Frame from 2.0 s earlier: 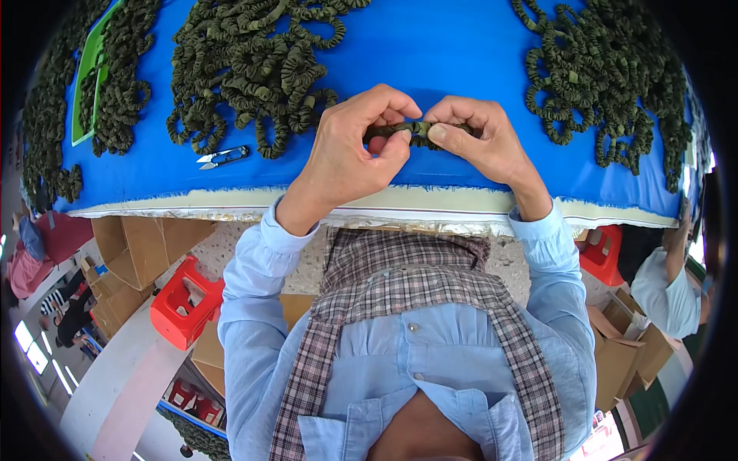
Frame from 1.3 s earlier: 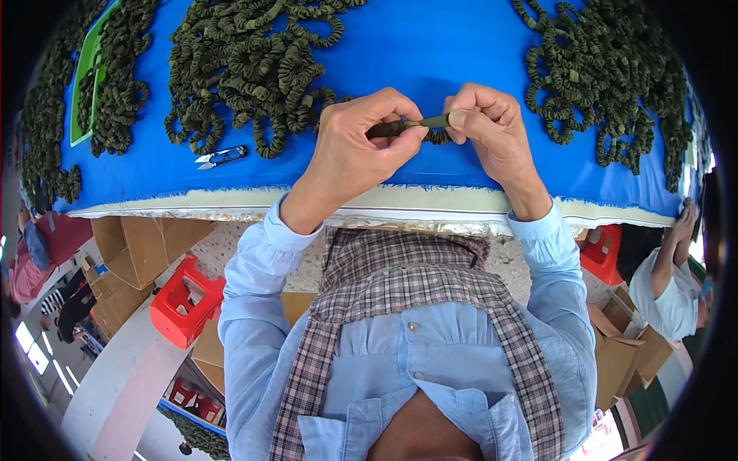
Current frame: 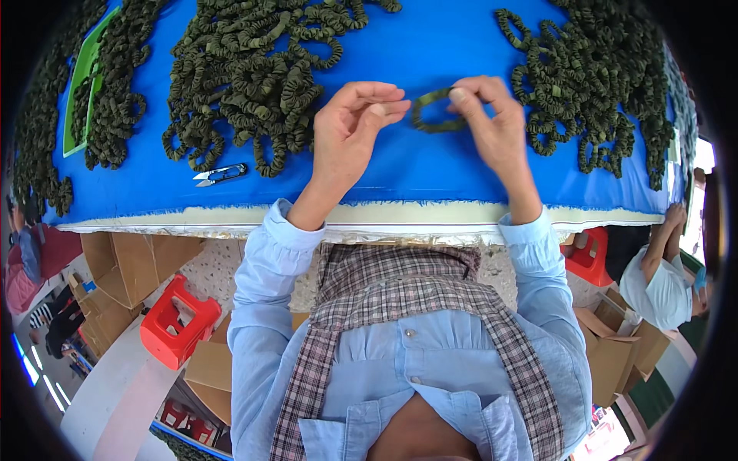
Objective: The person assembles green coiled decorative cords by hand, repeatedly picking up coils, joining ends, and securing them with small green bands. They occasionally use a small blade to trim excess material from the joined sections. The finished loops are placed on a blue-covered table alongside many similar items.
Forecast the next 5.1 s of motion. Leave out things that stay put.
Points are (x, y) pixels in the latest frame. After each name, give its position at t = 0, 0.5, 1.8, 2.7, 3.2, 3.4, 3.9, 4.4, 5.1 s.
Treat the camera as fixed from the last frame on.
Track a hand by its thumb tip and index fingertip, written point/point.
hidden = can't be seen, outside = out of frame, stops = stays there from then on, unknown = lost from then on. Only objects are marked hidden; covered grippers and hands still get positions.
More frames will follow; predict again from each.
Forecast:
green coiled fabric loop: (442, 111) (500, 83) stops
green coiled fabric loop: hidden (338, 130) (406, 130) (400, 120) (406, 119) (407, 120) (405, 123) (407, 143) (433, 157)
left hand: (380, 99)/(391, 88) (291, 113)/(299, 98) (379, 131)/(384, 113) (363, 125)/(363, 103) (375, 127)/(377, 106) (377, 127)/(382, 107) (381, 128)/(380, 106) (414, 154)/(408, 127) (392, 126)/(400, 125)
right hand: (457, 95)/(461, 87) (364, 119)/(369, 106) (431, 128)/(426, 107) (440, 125)/(436, 102) (430, 139)/(430, 121) (430, 140)/(428, 120) (427, 140)/(425, 121) (426, 161)/(428, 140) (474, 130)/(441, 123)

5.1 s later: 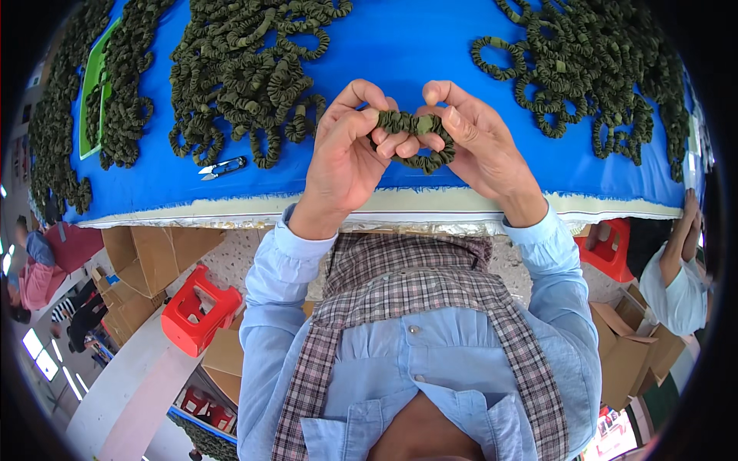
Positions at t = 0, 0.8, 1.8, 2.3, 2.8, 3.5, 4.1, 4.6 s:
green coiled fabric loop: (416, 139) (414, 144) (400, 137) (408, 135) (410, 134) (394, 140) (390, 145) (403, 145)
left hand: (372, 110)/(379, 108) (374, 111)/(376, 125) (361, 112)/(366, 136) (385, 118)/(385, 143) (383, 115)/(386, 141) (376, 121)/(388, 125) (350, 123)/(358, 142) (382, 134)/(374, 145)
right hand: (456, 108)/(425, 103) (451, 111)/(440, 100) (441, 115)/(421, 95) (401, 135)/(399, 125) (396, 135)/(396, 130) (412, 127)/(398, 94) (423, 124)/(408, 106) (394, 145)/(389, 135)

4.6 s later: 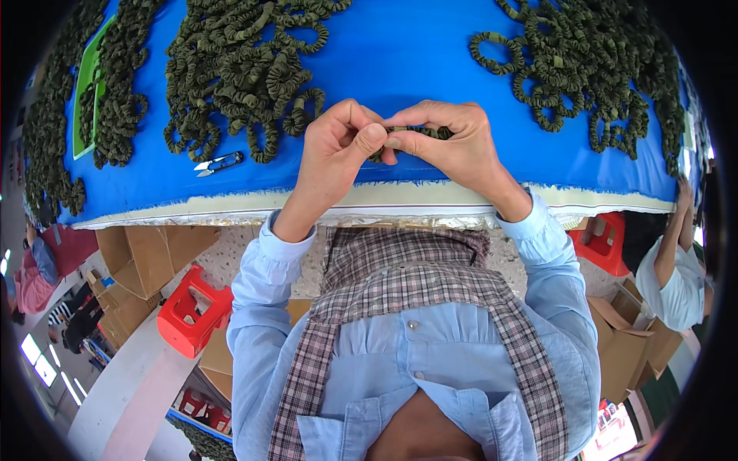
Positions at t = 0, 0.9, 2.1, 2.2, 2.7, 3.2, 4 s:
left hand: (383, 127)/(374, 138) (347, 117)/(349, 141) (349, 109)/(347, 108) (354, 111)/(354, 109) (376, 111)/(370, 102) (385, 112)/(371, 98) (377, 110)/(363, 98)
right hand: (395, 138)/(389, 128) (414, 135)/(408, 123) (432, 118)/(420, 110) (405, 130)/(409, 128) (396, 135)/(397, 107) (402, 135)/(401, 124) (407, 131)/(411, 126)

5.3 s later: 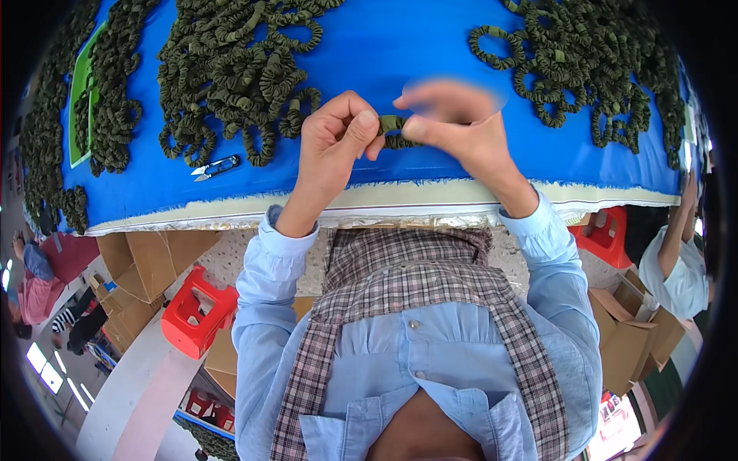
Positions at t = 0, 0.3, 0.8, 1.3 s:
left hand: (372, 111)/(373, 133) (385, 115)/(376, 134) (350, 106)/(360, 121) (373, 108)/(380, 127)
right hand: (411, 124)/(404, 107) (396, 134)/(393, 119) (404, 124)/(408, 110) (411, 111)/(408, 99)

